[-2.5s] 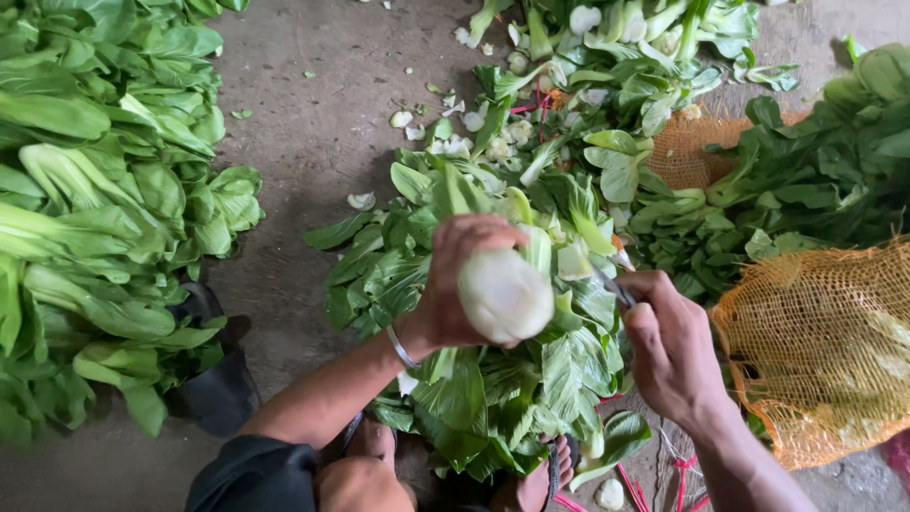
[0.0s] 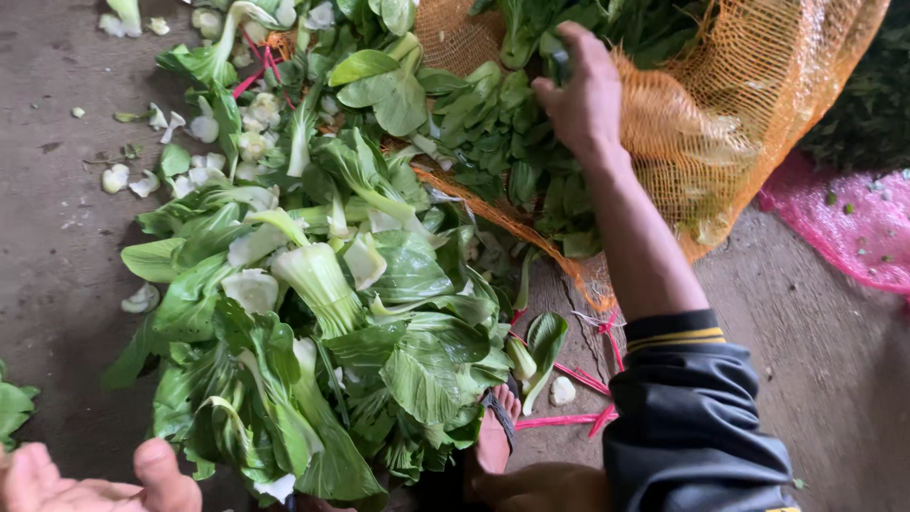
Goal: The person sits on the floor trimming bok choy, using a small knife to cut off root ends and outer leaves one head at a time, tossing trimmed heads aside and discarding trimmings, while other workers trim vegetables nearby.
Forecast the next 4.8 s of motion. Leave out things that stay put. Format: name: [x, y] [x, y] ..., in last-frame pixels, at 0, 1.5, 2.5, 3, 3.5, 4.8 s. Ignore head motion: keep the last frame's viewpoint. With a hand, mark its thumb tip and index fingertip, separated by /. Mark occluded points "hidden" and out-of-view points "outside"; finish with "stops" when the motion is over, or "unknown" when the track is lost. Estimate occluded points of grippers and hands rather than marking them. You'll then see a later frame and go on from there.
small black-handled knife: [560, 57] [345, 364] [288, 361] [353, 239] [413, 226] [464, 266]
slender bok choy head: hidden [239, 302] [277, 335] [271, 351] [257, 346] [349, 297]
right hand: [535, 90]/[565, 33] [351, 364]/[366, 310] [295, 379]/[352, 327] [348, 277]/[400, 259] [432, 231]/[393, 266] [423, 319]/[405, 261]

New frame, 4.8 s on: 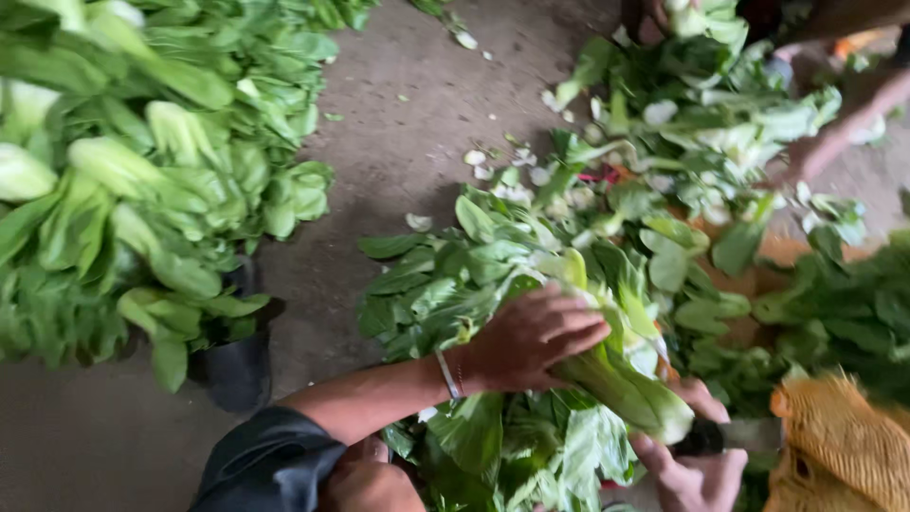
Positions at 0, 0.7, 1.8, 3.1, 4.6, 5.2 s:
small black-handled knife: [718, 437] [814, 386] [742, 314] hidden [584, 380] [590, 390]
small bok choy head: hidden hidden hidden [614, 339] [577, 358] [560, 376]
right hand: [644, 438]/[664, 391] [746, 364]/[743, 346] [720, 306]/[761, 314] [603, 365]/[641, 350] [593, 401]/[626, 395] [604, 411]/[633, 412]

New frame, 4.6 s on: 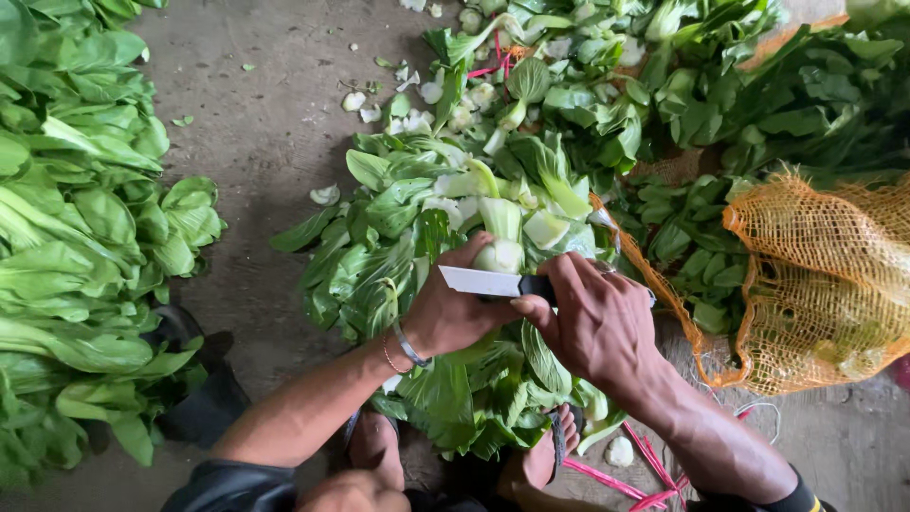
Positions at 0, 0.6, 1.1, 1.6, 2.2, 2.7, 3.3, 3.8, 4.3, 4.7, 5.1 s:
small black-handled knife: [505, 284] [520, 290] [525, 276] [561, 304] [651, 244] [643, 237] [654, 200] [742, 177] [634, 314] [553, 270] [541, 274]
small bok choy head: [496, 265] [493, 287] [485, 299] [500, 323] [561, 297] hidden hidden hidden hidden hidden hidden
medium bok choy head: hidden hidden hidden hidden hidden hidden hidden [707, 175] [495, 189] [522, 234] [525, 248]
left hand: [531, 307]/[509, 254] [514, 313]/[506, 276] [507, 311]/[497, 289] [508, 356]/[504, 238] [548, 350]/[535, 274] outside [462, 241]/[430, 167] [461, 269]/[462, 240] [527, 208]/[529, 178] [534, 270]/[519, 200] [534, 284]/[521, 216]
right hand: [516, 302]/[553, 280] [535, 305]/[569, 293] [549, 286]/[579, 288] [528, 343]/[524, 268] [591, 266]/[590, 261] [628, 258]/[621, 246] [670, 218]/[671, 187] [705, 169]/[711, 162] [587, 346]/[594, 286] [569, 279]/[588, 265] [555, 287]/[579, 272]

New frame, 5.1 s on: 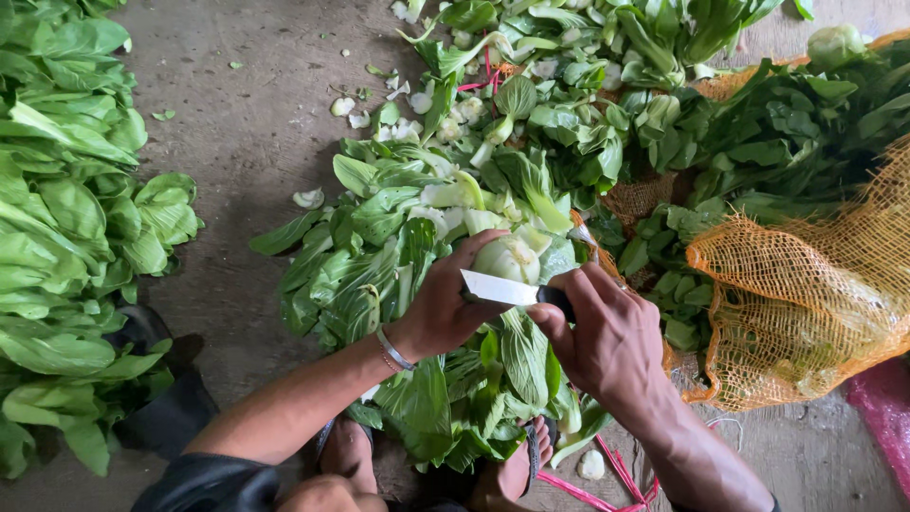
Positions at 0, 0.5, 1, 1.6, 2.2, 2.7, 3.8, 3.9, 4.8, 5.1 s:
small black-handled knife: [519, 292] [518, 296] [580, 269] [572, 271] [612, 291] [649, 212] [651, 259] [667, 258] [852, 219] [672, 315]
medium bok choy head: [503, 265] [497, 275] [481, 287] [511, 301] [537, 331] hidden hidden hidden hidden hidden
large leafy bok choy head: hidden hidden hidden hidden hidden hidden hidden hidden [668, 279] [532, 237]
left hand: [512, 301]/[501, 232] [496, 304]/[499, 243] [486, 324]/[495, 253] [508, 307]/[519, 266] [527, 382]/[531, 239] [506, 365]/[504, 376] [323, 210]/[290, 179] [330, 222]/[300, 190] [480, 240]/[499, 259] [486, 238]/[555, 266]
right hand: [532, 305]/[555, 291] [528, 307]/[559, 298] [585, 287]/[593, 288] [539, 320]/[532, 278] [579, 350]/[549, 294] [611, 236]/[605, 210] [672, 276]/[666, 259] [698, 270]/[698, 251] [766, 269]/[777, 241] [595, 345]/[613, 322]

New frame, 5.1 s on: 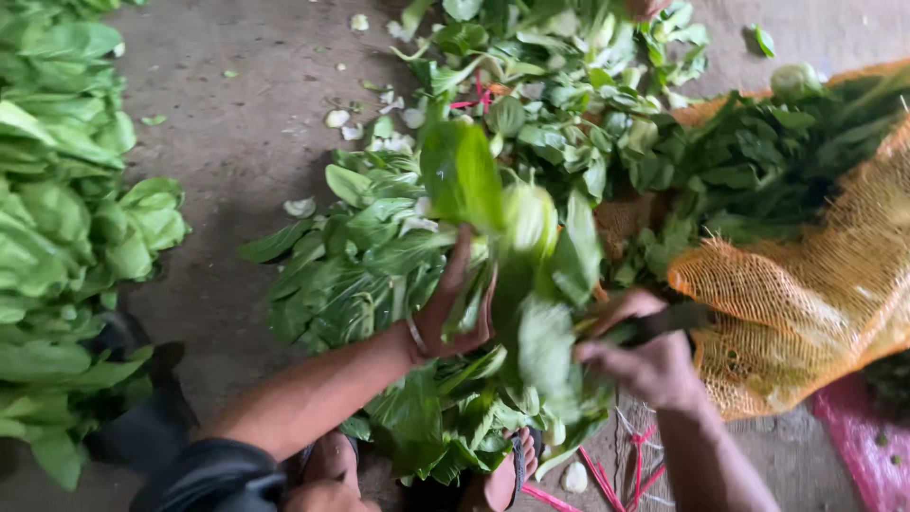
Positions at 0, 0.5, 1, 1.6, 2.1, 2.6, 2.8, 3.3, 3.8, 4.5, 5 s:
small black-handled knife: [654, 326] [678, 229] [615, 267] [549, 281] [500, 264] [493, 275] [491, 285] [569, 217] [541, 285] [636, 246] [637, 224]
large leafy bok choy head: [523, 249] [507, 200] [507, 229] [414, 158] [470, 231] [473, 241] [471, 254] [467, 316] [487, 282] [555, 304] [417, 233]
left hand: [480, 249]/[545, 278] [512, 248]/[478, 145] [481, 225]/[508, 189] [433, 207]/[420, 125] [485, 283]/[470, 196] [498, 291]/[467, 203] [497, 289]/[462, 206] [484, 354]/[477, 261] [486, 344]/[470, 217] [483, 250]/[466, 221] [413, 196]/[454, 196]
right hand: [582, 354]/[599, 332] [641, 259]/[619, 244] [544, 283]/[569, 243] [538, 310]/[558, 257] [511, 276]/[547, 263] [505, 286]/[548, 280] [501, 296]/[547, 289] [578, 233]/[608, 255] [485, 344]/[497, 261] [577, 338]/[563, 256] [587, 258]/[574, 235]

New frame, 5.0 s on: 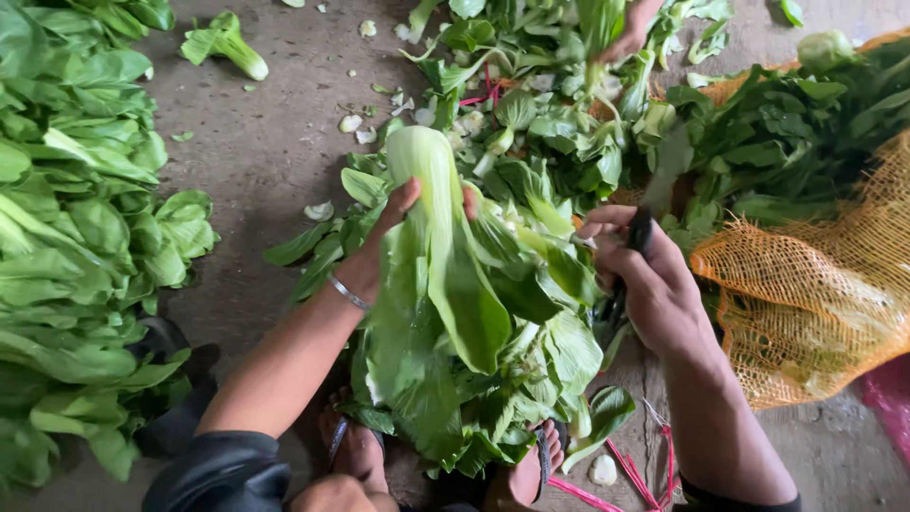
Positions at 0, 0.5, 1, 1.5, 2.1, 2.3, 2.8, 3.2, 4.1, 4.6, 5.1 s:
small black-handled knife: [651, 206] [653, 201] [536, 255] [503, 297] [567, 221] [583, 229] [637, 207] [689, 191] [704, 226] [712, 244] hidden
large leafy bok choy head: [429, 228] [426, 196] [441, 225] [475, 266] [478, 314] [475, 281] [214, 8] hidden hidden hidden hidden
left hand: [422, 191]/[465, 189] [347, 149]/[430, 131] [443, 260]/[476, 206] [483, 329]/[494, 252] [478, 363]/[496, 286] [484, 325]/[498, 268] outside [209, 89]/[217, 103] [373, 232]/[349, 187] [404, 219]/[380, 181] [507, 194]/[545, 183]
right hand: [600, 243]/[587, 221] [629, 230]/[639, 212] [558, 265]/[569, 236] [526, 300]/[551, 274] [586, 221]/[599, 224] [606, 234]/[603, 237] [651, 217]/[615, 230] [679, 210]/[654, 224] [736, 310]/[731, 311] [684, 206]/[697, 200] [626, 223]/[619, 202]

